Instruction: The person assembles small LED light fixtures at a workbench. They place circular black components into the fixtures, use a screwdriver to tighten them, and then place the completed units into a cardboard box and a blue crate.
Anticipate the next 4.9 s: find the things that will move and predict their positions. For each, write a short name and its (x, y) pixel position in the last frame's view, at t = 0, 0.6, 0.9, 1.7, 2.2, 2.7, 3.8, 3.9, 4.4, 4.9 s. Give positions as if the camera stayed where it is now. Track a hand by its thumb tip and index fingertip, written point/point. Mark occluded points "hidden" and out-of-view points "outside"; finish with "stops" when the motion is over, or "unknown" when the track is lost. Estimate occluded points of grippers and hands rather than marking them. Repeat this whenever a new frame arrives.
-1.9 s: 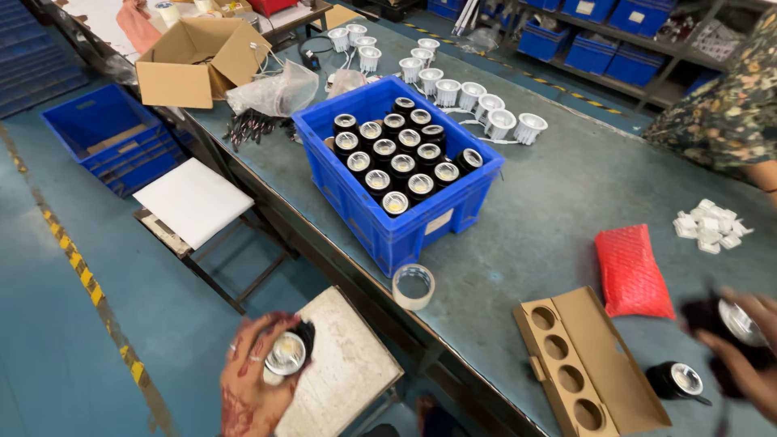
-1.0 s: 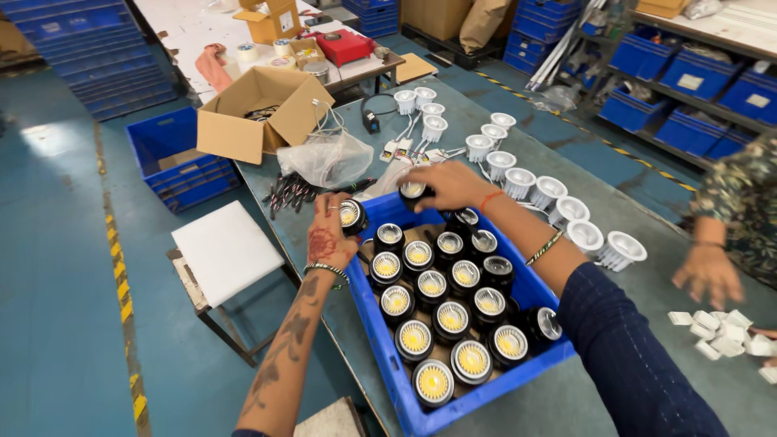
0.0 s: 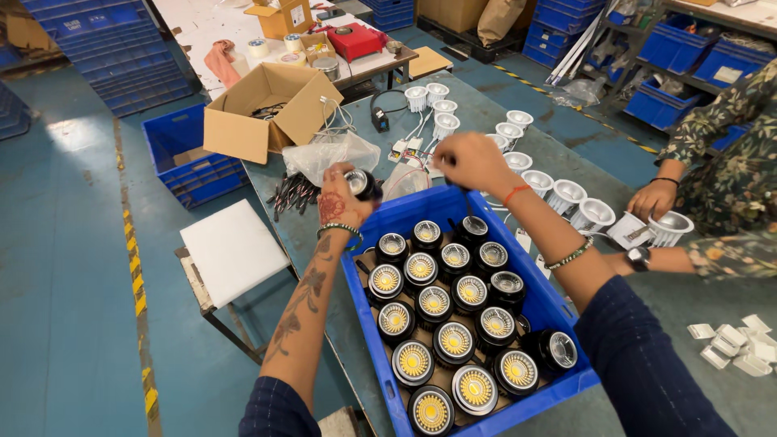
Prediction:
black LED spotlight: (359, 185) (390, 207) (389, 215) (355, 225) (360, 237) hidden (363, 236) stops
black LED spotlight: outside outside outside outside outside outside outside (583, 317) (403, 199) (390, 219)
left hand: (379, 200)/(349, 168) (389, 227)/(398, 196) (385, 237)/(397, 202) (375, 230)/(367, 218) (366, 259)/(351, 236) (338, 249)/(333, 228) outside outside unknown
right hand: (434, 167)/(441, 163) (435, 175)/(451, 184) (445, 219)/(439, 201) (460, 211)/(461, 207) (661, 368)/(641, 333) outside outside (559, 335)/(578, 282) (386, 212)/(405, 190) (382, 223)/(390, 198)

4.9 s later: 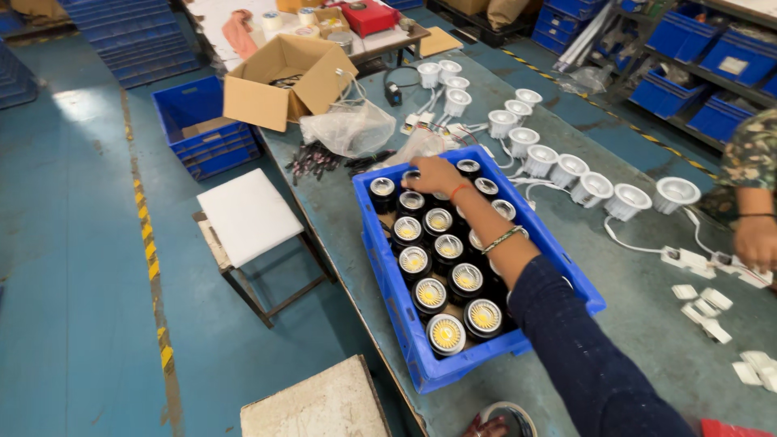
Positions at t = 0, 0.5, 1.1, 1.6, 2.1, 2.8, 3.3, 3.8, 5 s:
black LED spotlight: (413, 181) (442, 201) hidden hidden hidden hidden hidden hidden hidden
right hand: (404, 185)/(412, 162) outside/(764, 411) outside outside outside outside outside outside outside

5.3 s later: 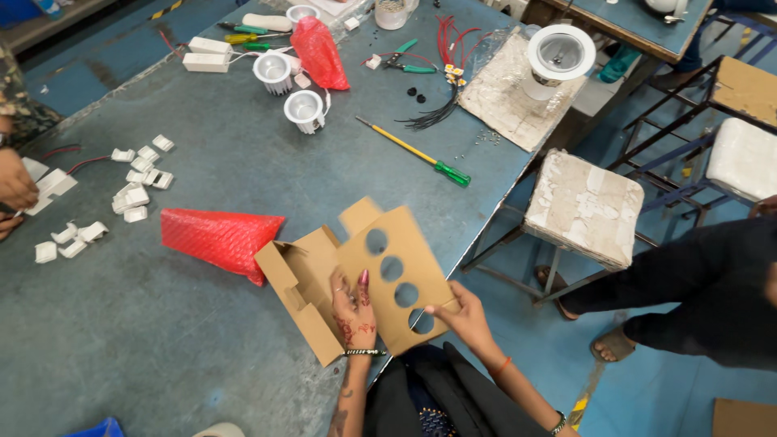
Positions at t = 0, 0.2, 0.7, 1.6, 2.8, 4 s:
small brown cardboard box: (306, 291) (330, 286) (318, 295) (370, 367) (352, 349) (347, 337)
cardboard insert with four holes: (397, 280) (432, 248) (387, 260) (376, 268) stops
red bubble-wrap pouch: (222, 239) (222, 239) (239, 221) (223, 226) stops
left hand: (364, 275)/(345, 263) (347, 286)/(327, 268) (360, 368)/(336, 321) (340, 409)/(340, 376) (329, 328)/(323, 308) (342, 314)/(318, 302)
right hand: (429, 306)/(435, 287) (453, 283)/(457, 269) (412, 287)/(423, 257) (398, 381)/(363, 280) (388, 329)/(399, 276) (396, 360)/(397, 344)

